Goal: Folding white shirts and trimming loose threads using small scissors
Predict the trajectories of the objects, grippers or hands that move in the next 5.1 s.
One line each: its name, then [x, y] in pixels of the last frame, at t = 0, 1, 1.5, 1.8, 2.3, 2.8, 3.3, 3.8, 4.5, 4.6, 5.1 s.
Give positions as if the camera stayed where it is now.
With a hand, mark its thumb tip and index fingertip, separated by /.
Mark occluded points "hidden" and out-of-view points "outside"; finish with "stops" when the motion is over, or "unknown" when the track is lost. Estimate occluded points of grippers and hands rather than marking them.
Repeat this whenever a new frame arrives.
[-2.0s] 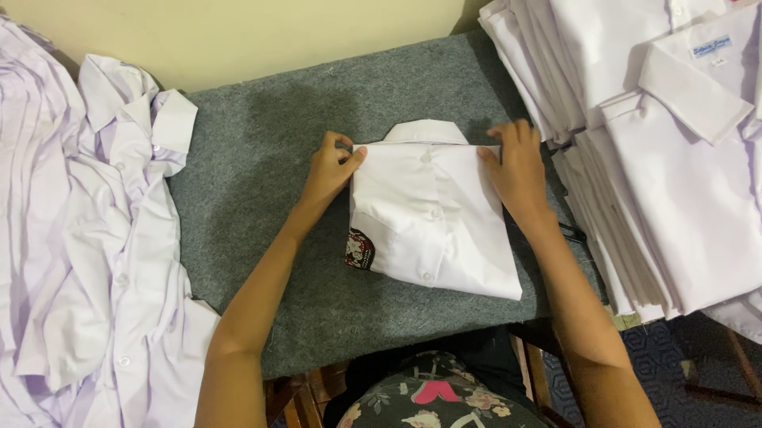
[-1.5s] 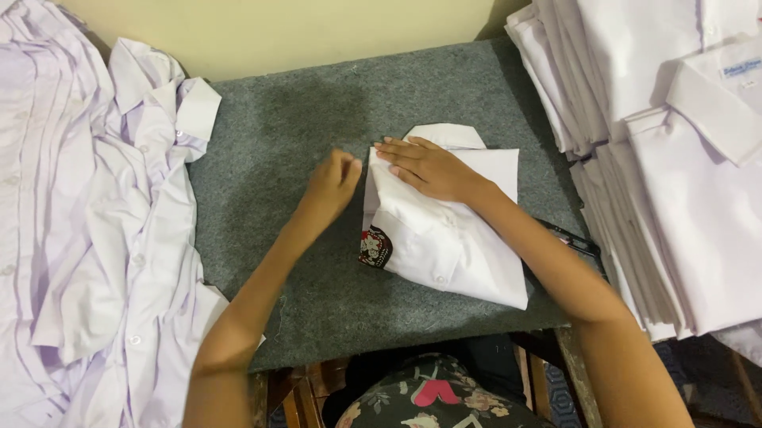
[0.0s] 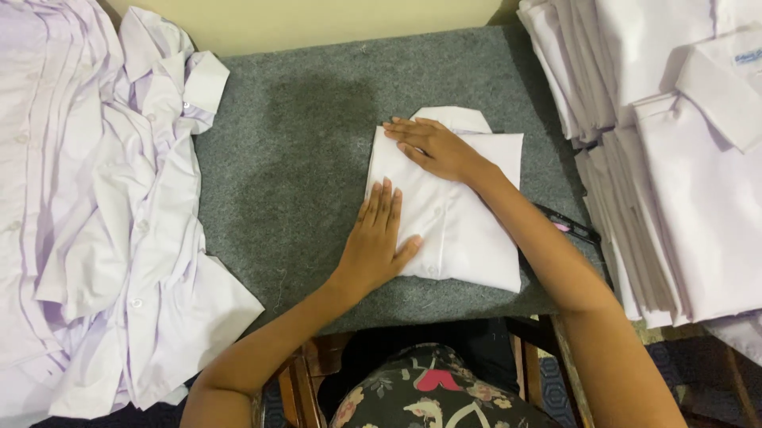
left hand: [417, 240]/[399, 191] [519, 166]/[528, 138] [522, 164]/[530, 138] [521, 166]/[530, 138] [521, 166]/[529, 139] [521, 167]/[528, 137] [433, 166]/[443, 130] [377, 146]/[351, 120] [390, 158]/[376, 173] [399, 158]/[390, 162] [395, 171]/[384, 167]
right hand: [399, 148]/[386, 137] [521, 271]/[528, 245] [519, 290]/[530, 262] [515, 289]/[526, 274] [443, 288]/[438, 245] [448, 281]/[437, 263] [470, 190]/[470, 171] [489, 168]/[507, 142] [528, 172]/[520, 167] [515, 180]/[511, 169] [449, 232]/[445, 230]

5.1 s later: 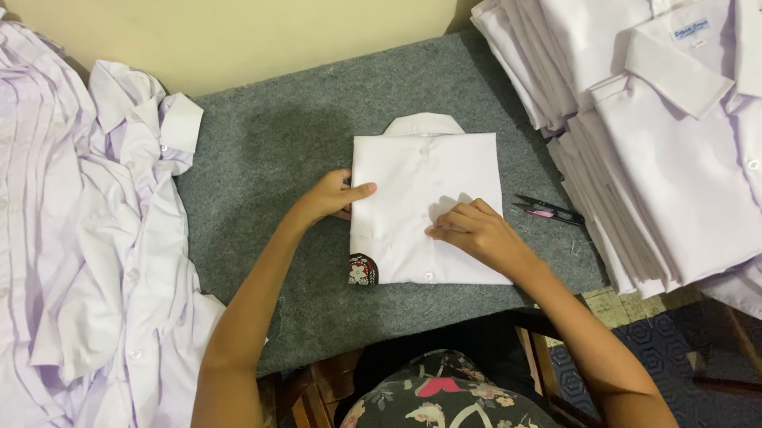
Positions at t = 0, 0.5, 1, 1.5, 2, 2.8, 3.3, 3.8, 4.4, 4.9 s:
folded white shirt with badge: [427, 203] [428, 202] [427, 201] [428, 202] [427, 203] [426, 202] [428, 202] [412, 205] [373, 199] [337, 210]
left hand: [376, 185]/[366, 183] [373, 187]/[369, 181] [375, 185]/[366, 179] [376, 185]/[366, 180] [375, 186]/[365, 179] [375, 185]/[365, 180] [374, 185]/[365, 178] [375, 177]/[365, 138] [333, 132]/[333, 64] [375, 169]/[358, 139]
right hand: [438, 236]/[434, 235] [497, 246]/[513, 250] [407, 241]/[409, 231] [416, 291]/[440, 294] [442, 264]/[441, 252] [419, 232]/[417, 229] [507, 200]/[508, 204] [536, 218]/[534, 211] [508, 220]/[504, 214] [502, 222]/[499, 216]

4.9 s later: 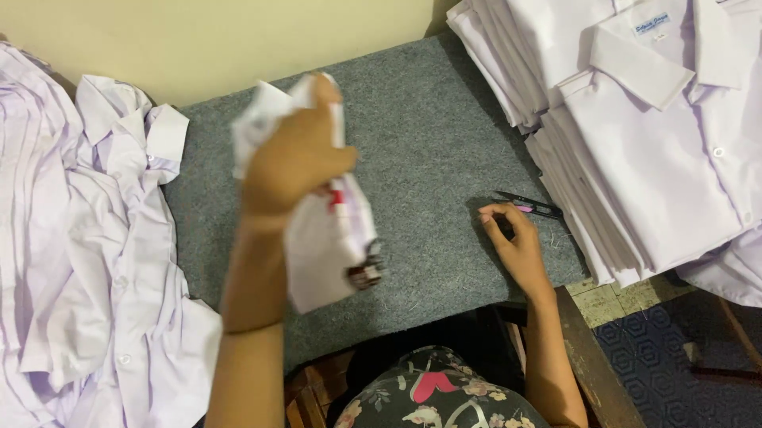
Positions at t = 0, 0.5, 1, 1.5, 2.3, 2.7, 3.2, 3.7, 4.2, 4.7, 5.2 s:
folded white shirt with badge: [316, 208] [390, 223] [389, 214] [404, 200] stops
left hand: [352, 167]/[335, 139] [411, 151]/[397, 130] [315, 164]/[310, 175] [325, 134]/[327, 142] [332, 139]/[322, 136] [400, 175]/[413, 149] [397, 175]/[407, 159] [395, 176]/[409, 156] [388, 189]/[404, 167] [401, 178]/[408, 175] [400, 176]/[402, 177]
right hand: [483, 217]/[480, 211] [494, 197]/[487, 190] [442, 162]/[453, 157] [455, 119]/[459, 120] [455, 131]/[466, 120] [433, 131]/[432, 107] [410, 200]/[401, 189] [409, 198]/[409, 192] [501, 186]/[513, 184] [397, 277]/[387, 239] [400, 276]/[392, 252]

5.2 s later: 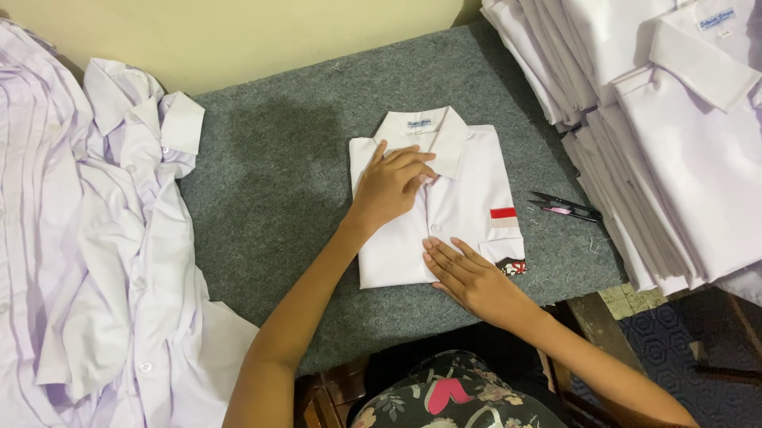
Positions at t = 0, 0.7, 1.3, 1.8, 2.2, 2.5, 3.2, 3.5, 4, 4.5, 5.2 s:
left hand: [427, 177]/[430, 178] [424, 178]/[427, 176] [419, 176]/[429, 173] [420, 177]/[430, 175] [385, 137]/[374, 112] [355, 152]/[334, 155] [359, 154]/[347, 161] [358, 159]/[347, 161] [364, 157]/[349, 168] [364, 163]/[349, 183] [365, 158]/[351, 177]
right hand: [430, 283]/[422, 258] [415, 256]/[408, 243] [435, 333]/[435, 331] [442, 296]/[433, 283] [498, 236]/[495, 234] [515, 175]/[517, 171] [494, 140]/[507, 132] [517, 127]/[514, 122] [513, 160]/[513, 134] [498, 185]/[503, 154] [512, 178]/[511, 155]

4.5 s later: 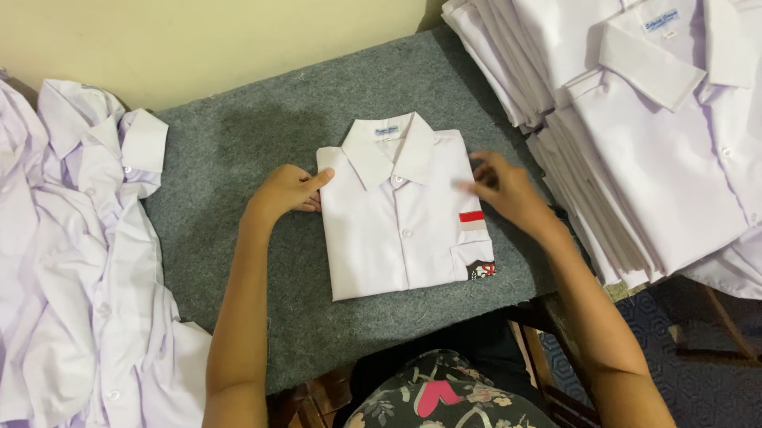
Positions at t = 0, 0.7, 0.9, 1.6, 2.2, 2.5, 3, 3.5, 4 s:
folded white shirt with badge: [402, 209] [403, 209] [403, 209] [404, 210] [412, 181] [479, 105] outside outside outside
left hand: [333, 174]/[321, 193] [334, 168]/[322, 186] [334, 169]/[323, 186] [338, 174]/[325, 192] [344, 136]/[339, 128] [373, 63]/[371, 60] outside outside outside
right hand: [468, 188]/[472, 157] [481, 181]/[478, 159] [484, 161]/[486, 150] [471, 166]/[478, 168] [474, 134]/[477, 138] [554, 46]/[558, 44] outside outside outside

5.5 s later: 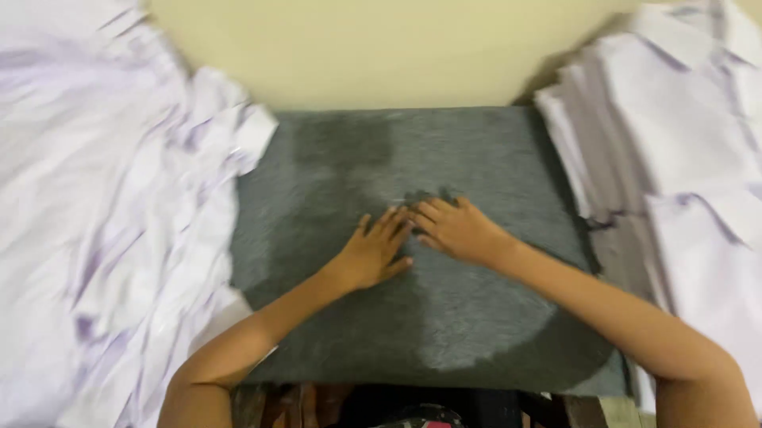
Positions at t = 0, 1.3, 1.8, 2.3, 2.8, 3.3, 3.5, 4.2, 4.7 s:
unbuttoned white shirt with badge: [54, 178] [36, 207] [326, 292] [388, 287] [387, 296] [389, 299] [410, 320] [415, 325] [423, 319]
left hand: [410, 263]/[409, 227] [83, 245]/[94, 266] [375, 297]/[394, 315] [290, 257]/[291, 247] [239, 282]/[206, 265] [354, 338]/[357, 333] [323, 353]/[310, 361] [489, 203]/[496, 183] [502, 191]/[479, 181]
right hand: [418, 238]/[413, 216] [242, 222]/[228, 230] [415, 168]/[399, 169] [480, 197]/[499, 198] [543, 231]/[581, 217] [459, 362]/[457, 354] [546, 383]/[548, 380] [596, 311]/[584, 307] [613, 333]/[614, 336]

